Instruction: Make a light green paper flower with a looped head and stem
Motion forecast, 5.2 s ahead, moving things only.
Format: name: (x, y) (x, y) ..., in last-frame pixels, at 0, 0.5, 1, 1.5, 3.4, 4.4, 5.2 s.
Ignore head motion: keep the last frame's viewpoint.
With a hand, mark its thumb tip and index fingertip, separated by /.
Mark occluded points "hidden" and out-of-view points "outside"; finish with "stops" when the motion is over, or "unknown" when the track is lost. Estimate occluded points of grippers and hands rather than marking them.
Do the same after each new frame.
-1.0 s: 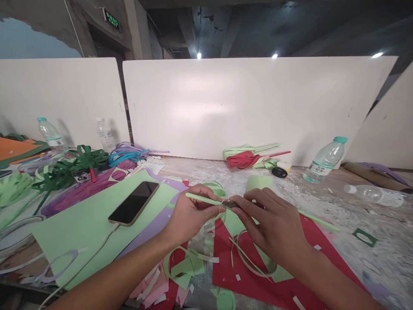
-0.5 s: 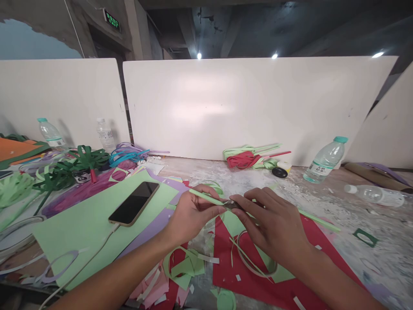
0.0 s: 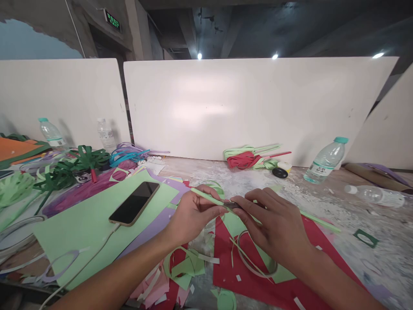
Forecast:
light green rolled paper stem: (221, 203) (220, 204) (220, 204) (230, 202) (202, 186) stops
light green looped paper flower head: (213, 193) (213, 193) (213, 193) (211, 209) (208, 206) stops
small thread snips: (232, 205) (231, 206) (231, 207) (249, 188) (262, 182) (249, 197) (246, 201)
left hand: (226, 209)/(227, 216) (229, 211)/(224, 217) (230, 212)/(223, 222) (222, 201)/(210, 195) (208, 183)/(203, 184) (209, 189)/(204, 187) (211, 188)/(208, 186)
right hand: (238, 211)/(232, 200) (237, 212)/(232, 202) (238, 212)/(232, 203) (252, 194)/(242, 189) (266, 188)/(254, 191) (254, 202)/(249, 198) (250, 203)/(253, 211)

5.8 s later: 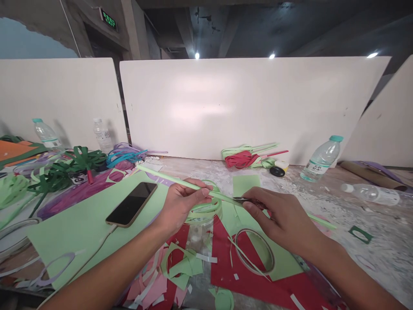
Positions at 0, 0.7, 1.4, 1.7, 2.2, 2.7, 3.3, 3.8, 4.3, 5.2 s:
light green rolled paper stem: (197, 189) (195, 189) (197, 191) (197, 191) (196, 191) (195, 194) (195, 194) (193, 196) stops
left hand: (211, 190)/(206, 187) (211, 192)/(207, 190) (211, 195)/(209, 191) (212, 195)/(209, 191) (212, 194)/(208, 191) (215, 198)/(211, 195) (217, 199)/(211, 196) (219, 200)/(213, 199) (218, 201)/(215, 201) (220, 204)/(217, 202)

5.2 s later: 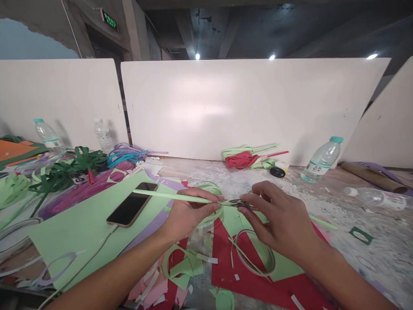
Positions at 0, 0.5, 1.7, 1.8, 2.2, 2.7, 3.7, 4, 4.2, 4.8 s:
light green rolled paper stem: (195, 199) (196, 199) (199, 197) (199, 197) (199, 197) (201, 198) (200, 188) (200, 189) (201, 189) (192, 185)
light green looped paper flower head: (208, 208) (209, 210) (210, 214) (209, 214) (209, 214) (209, 215) (203, 215) (203, 216) (203, 215) (206, 216)
small thread snips: (241, 203) (240, 204) (238, 206) (238, 206) (238, 206) (238, 208) (250, 207) (249, 197) (243, 200) (235, 208)
left hand: (221, 204)/(218, 203) (222, 206)/(219, 204) (224, 207)/(214, 200) (225, 207)/(213, 201) (224, 207)/(213, 200) (226, 209)/(214, 202) (208, 185)/(201, 191) (208, 186)/(201, 190) (210, 187)/(205, 191) (212, 190)/(207, 191)
right hand: (245, 207)/(243, 201) (244, 208)/(242, 203) (242, 210)/(238, 204) (242, 210)/(238, 204) (242, 210)/(238, 205) (241, 211)/(238, 204) (242, 204)/(239, 202) (239, 195)/(233, 200) (242, 194)/(240, 208) (234, 214)/(223, 196)

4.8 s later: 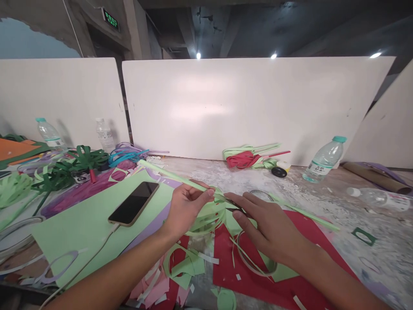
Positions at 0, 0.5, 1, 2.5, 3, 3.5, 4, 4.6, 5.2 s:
light green rolled paper stem: (194, 184) (195, 188) (200, 196) (205, 197) (205, 198) (205, 198) (205, 197) (209, 195) (211, 200)
small thread snips: (237, 208) (237, 207) (234, 206) (231, 207) (230, 207) (229, 207) (229, 207) (255, 207) (252, 206)
left hand: (214, 190)/(208, 190) (221, 197)/(216, 194) (227, 206)/(219, 201) (222, 201)/(224, 202) (224, 202)/(224, 203) (223, 200)/(227, 204) (224, 200)/(217, 201) (211, 185)/(210, 197) (219, 192)/(216, 205)
right hand: (236, 213)/(225, 195) (238, 211)/(226, 193) (237, 211)/(226, 196) (243, 213)/(229, 201) (244, 213)/(230, 202) (243, 211)/(227, 200) (242, 212)/(228, 203) (246, 207)/(242, 196) (234, 210)/(239, 219)

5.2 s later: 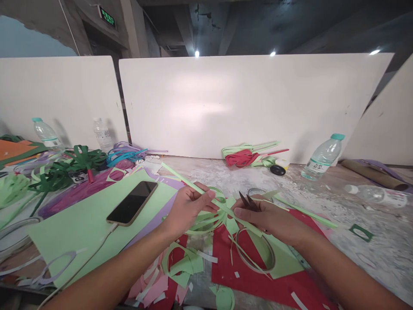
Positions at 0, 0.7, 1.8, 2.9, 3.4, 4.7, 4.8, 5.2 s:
light green rolled paper stem: (210, 199) (208, 195) (208, 169) (251, 174) (242, 185) (297, 226) (291, 225) (273, 176)
light green looped paper flower head: (205, 216) (204, 215) (211, 226) (216, 204) (222, 160) (186, 166) (182, 173) (203, 180)
small thread snips: (250, 205) (248, 205) (296, 236) (294, 232) stops
thin roll of double-sided tape: (255, 250) (255, 250) (255, 250) (255, 250) (255, 250) (254, 249) (260, 252) (253, 185)
left hand: (217, 191)/(214, 203) (214, 190)/(210, 187) (213, 169)/(208, 169) (181, 193)/(178, 199) (215, 182)/(216, 176) (200, 184)/(207, 183) (204, 187)/(210, 183) (224, 192)/(227, 182)
right hand: (232, 208)/(237, 217) (231, 207)/(239, 220) (303, 229)/(287, 219) (258, 179)/(241, 185) (259, 197)/(239, 179) (257, 230)/(256, 229) (257, 226)/(260, 231) (261, 180)/(264, 181)

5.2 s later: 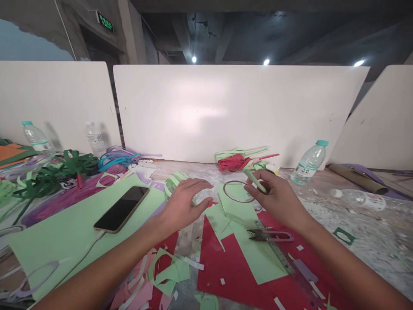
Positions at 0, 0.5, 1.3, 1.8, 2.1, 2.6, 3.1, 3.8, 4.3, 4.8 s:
light green rolled paper stem: (257, 183) (262, 191) (263, 213) (264, 216) (253, 221) (220, 252) stops
small thread snips: (268, 235) (268, 235) (268, 235) (268, 235) (268, 235) (268, 235) hidden hidden (271, 245) (259, 219)
thin roll of double-sided tape: (239, 191) (235, 192) (229, 190) (225, 200) (216, 194) (219, 203) (228, 226) (229, 235) (227, 237) (224, 236)
left hand: (211, 199)/(215, 188) (205, 191)/(204, 202) (216, 198)/(210, 211) (212, 200)/(217, 187) (205, 186)/(208, 190) (213, 193)/(216, 195) (223, 220)/(228, 219) (221, 217)/(227, 221) stops
right hand: (247, 186)/(250, 187) (246, 181)/(248, 181) (249, 186)/(246, 190) (239, 200)/(238, 206) (245, 183)/(240, 180) (231, 202)/(227, 215) (225, 233)/(237, 243) (225, 242)/(231, 244) (278, 248)/(279, 247) (263, 215)/(255, 214)

